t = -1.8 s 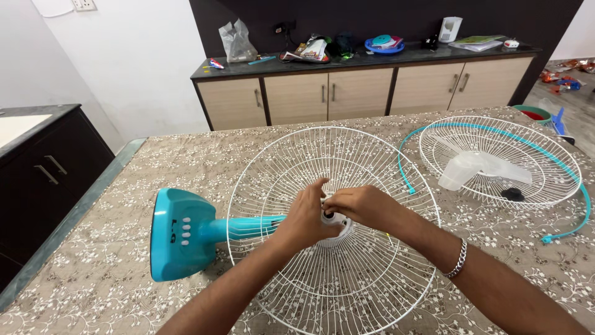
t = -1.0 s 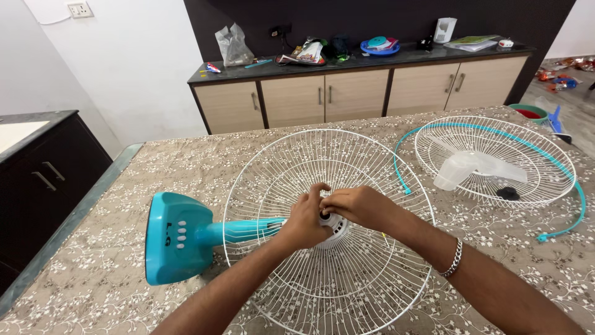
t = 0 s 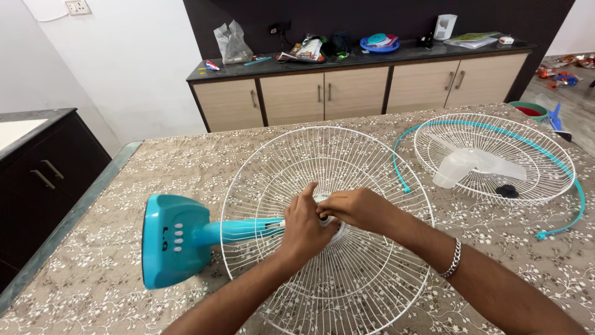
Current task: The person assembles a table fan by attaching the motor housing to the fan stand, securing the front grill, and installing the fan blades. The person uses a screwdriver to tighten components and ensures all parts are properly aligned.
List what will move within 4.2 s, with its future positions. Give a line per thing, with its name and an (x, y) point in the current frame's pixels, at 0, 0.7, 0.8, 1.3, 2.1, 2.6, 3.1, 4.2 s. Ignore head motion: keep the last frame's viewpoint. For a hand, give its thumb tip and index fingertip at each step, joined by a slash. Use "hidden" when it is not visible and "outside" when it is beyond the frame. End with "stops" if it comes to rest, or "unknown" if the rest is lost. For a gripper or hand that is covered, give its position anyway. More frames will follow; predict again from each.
left hand: (334, 223)/(313, 182) (321, 232)/(334, 190) (321, 232)/(337, 190) (341, 228)/(311, 186) (335, 222)/(311, 183) (325, 234)/(332, 192) (331, 229)/(316, 186) (338, 215)/(305, 181)
right hand: (330, 218)/(320, 207) (327, 217)/(322, 210) (327, 217)/(322, 210) (326, 213)/(320, 205) (326, 215)/(319, 206) (331, 216)/(322, 212) (325, 210)/(322, 204) (322, 208)/(316, 202)

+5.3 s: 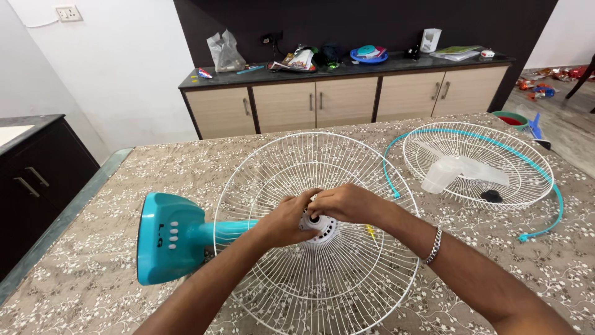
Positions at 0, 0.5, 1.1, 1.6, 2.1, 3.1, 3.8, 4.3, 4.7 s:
teal table fan with white rear grill: (282, 230) (281, 223) (282, 220) (274, 206) (272, 198) stops
white plastic grill lock nut: (315, 221) (295, 195) stops
translucent three-blade fan propeller: (456, 167) (456, 167) (456, 167) (456, 167) (456, 167) (456, 167) (455, 167) (457, 156) (405, 80)
left hand: (317, 236)/(317, 188) (189, 220)/(149, 190) (176, 227)/(151, 208) (166, 212)/(140, 190) (164, 224)/(136, 213) (182, 223)/(153, 217) (233, 219)/(211, 208) (234, 221)/(226, 208) (241, 204)/(232, 194)
right hand: (318, 213)/(311, 210) (313, 205)/(309, 199) (397, 181)/(411, 161) (396, 191)/(383, 175) (386, 186)/(377, 164) (380, 181)/(373, 166) (435, 183)/(440, 196) (435, 181)/(430, 179) (417, 163)/(412, 153)

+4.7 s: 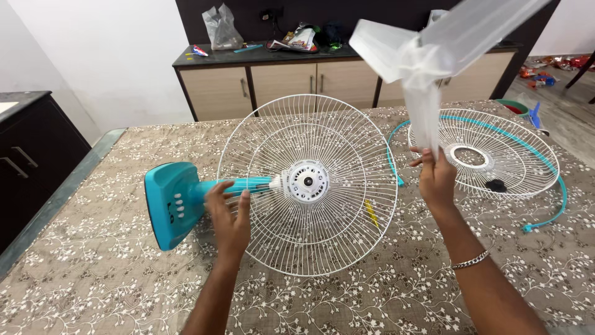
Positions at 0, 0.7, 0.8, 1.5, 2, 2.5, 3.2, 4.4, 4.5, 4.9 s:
translucent three-blade fan propeller: (421, 62) (310, 187) (306, 185) (322, 187) (307, 192) (311, 181) (310, 180) (309, 182) (311, 182) (312, 174)
black blade cap knob: (496, 185) (496, 185) (496, 185) (496, 185) (496, 185) (496, 185) (496, 185) (490, 185) (491, 184) (462, 136)
left hand: (243, 192)/(233, 181) (293, 194)/(293, 177) (288, 189)/(287, 169) (310, 216)/(320, 217) (302, 188)/(275, 152) (306, 178)/(297, 169) (301, 182)/(284, 170) (308, 195)/(299, 184) (307, 195)/(291, 180) (297, 195)/(285, 174)
right hand: (426, 152)/(421, 140) (389, 170)/(386, 155) (391, 174)/(391, 154) (350, 184)/(338, 168) (327, 189)/(322, 171) (333, 181)/(327, 169) (329, 184)/(321, 176) (478, 190)/(493, 184) (479, 188)/(496, 183) (450, 143)/(468, 136)

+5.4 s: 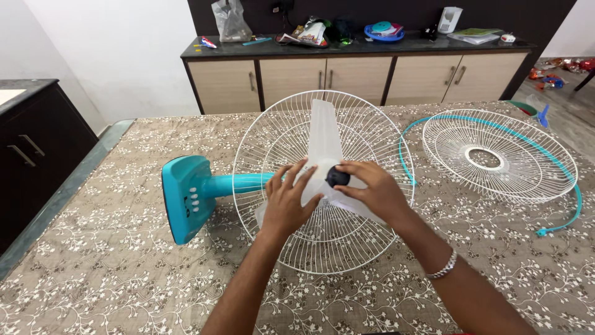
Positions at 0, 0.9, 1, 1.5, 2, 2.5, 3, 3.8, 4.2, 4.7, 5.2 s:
black blade cap knob: (337, 177) (327, 184) (328, 183) (329, 183) (330, 183) (331, 184) (330, 184) (335, 188) (329, 183) (330, 183) (332, 188)
left hand: (321, 198)/(313, 169) (324, 196)/(322, 170) (326, 195)/(319, 167) (326, 194)/(326, 175) (337, 191)/(320, 175) (335, 193)/(330, 170) (332, 194)/(316, 186) (328, 191)/(340, 172) (327, 196)/(313, 194) (322, 197)/(313, 194) (318, 187)/(337, 178)
right hand: (338, 192)/(341, 170) (329, 194)/(339, 173) (329, 194)/(340, 173) (335, 196)/(342, 170) (335, 230)/(349, 228) (351, 193)/(359, 178) (347, 198)/(358, 173) (345, 196)/(358, 174) (343, 199)/(357, 204) (348, 191)/(358, 195) (344, 161)/(322, 148)

